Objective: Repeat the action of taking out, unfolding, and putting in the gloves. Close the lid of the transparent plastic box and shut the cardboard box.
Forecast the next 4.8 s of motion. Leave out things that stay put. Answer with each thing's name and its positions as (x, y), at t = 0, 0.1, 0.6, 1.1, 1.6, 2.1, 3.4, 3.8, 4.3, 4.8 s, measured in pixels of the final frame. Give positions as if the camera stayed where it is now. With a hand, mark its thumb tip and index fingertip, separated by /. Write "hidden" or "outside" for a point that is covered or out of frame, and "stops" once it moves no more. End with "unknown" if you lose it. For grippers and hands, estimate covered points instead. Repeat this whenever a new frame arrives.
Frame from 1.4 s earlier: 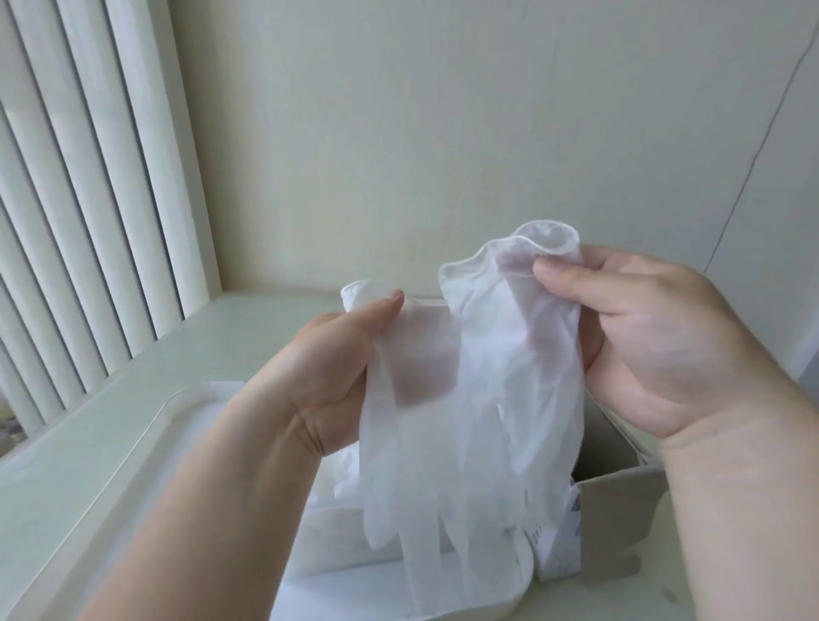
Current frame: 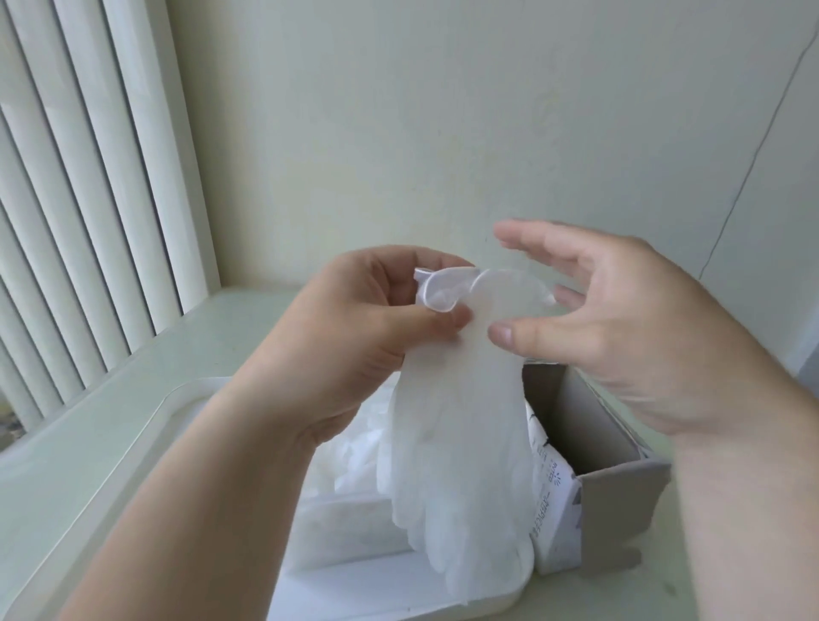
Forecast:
translucent white disposable gloves: (463, 429) (465, 433) (519, 405) (396, 360) (395, 435) hidden hidden hidden hidden hidden
transparent plastic box lid: hidden hidden hidden hidden (400, 383) (400, 383) (379, 331) (408, 417) (409, 434) (418, 420)
left hand: (460, 316)/(473, 291) (484, 320)/(483, 291) (488, 448)/(527, 405) (339, 359)/(348, 371) (362, 459)/(378, 391) (358, 485)/(371, 460) (220, 247)/(287, 300) (417, 409)/(387, 360) (437, 513)/(400, 369) (448, 377)/(395, 407)
right hand: (488, 343)/(483, 239) (484, 354)/(464, 263) (507, 273)/(487, 299) (474, 349)/(491, 366) (437, 396)/(426, 373) (432, 459)/(426, 472) (406, 369)/(398, 385) (469, 345)/(431, 349) (463, 473)/(426, 435) (720, 485)/(731, 500)

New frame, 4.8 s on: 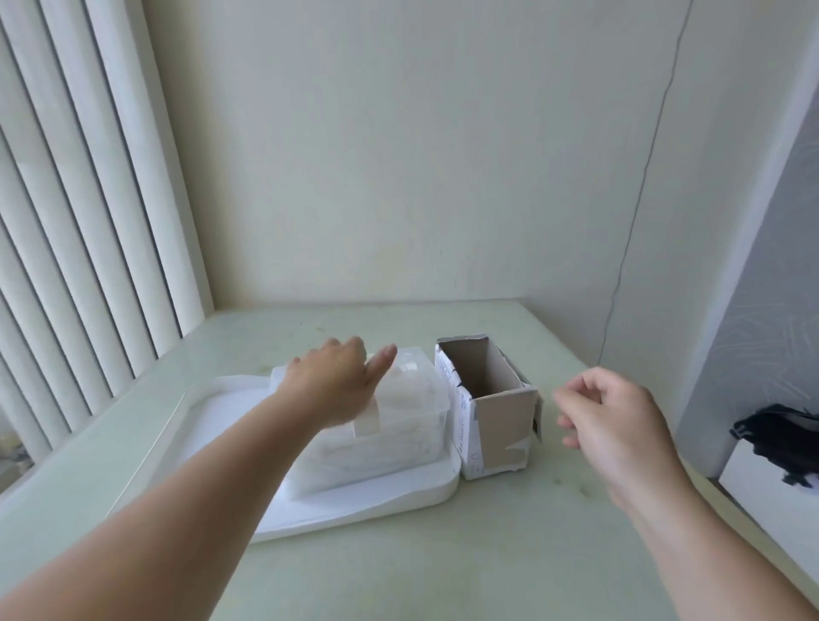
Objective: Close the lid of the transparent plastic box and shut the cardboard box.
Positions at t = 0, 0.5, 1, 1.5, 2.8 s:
transparent plastic box lid: (380, 387) (339, 384) stops
left hand: (392, 347)/(360, 374) (453, 314)/(434, 364) (442, 333)/(446, 331) (449, 359)/(470, 355) (440, 361)/(450, 355)
right hand: (556, 392)/(558, 398) (557, 378)/(552, 371) (511, 409)/(501, 393) (537, 396)/(553, 382) (504, 399)/(504, 387)

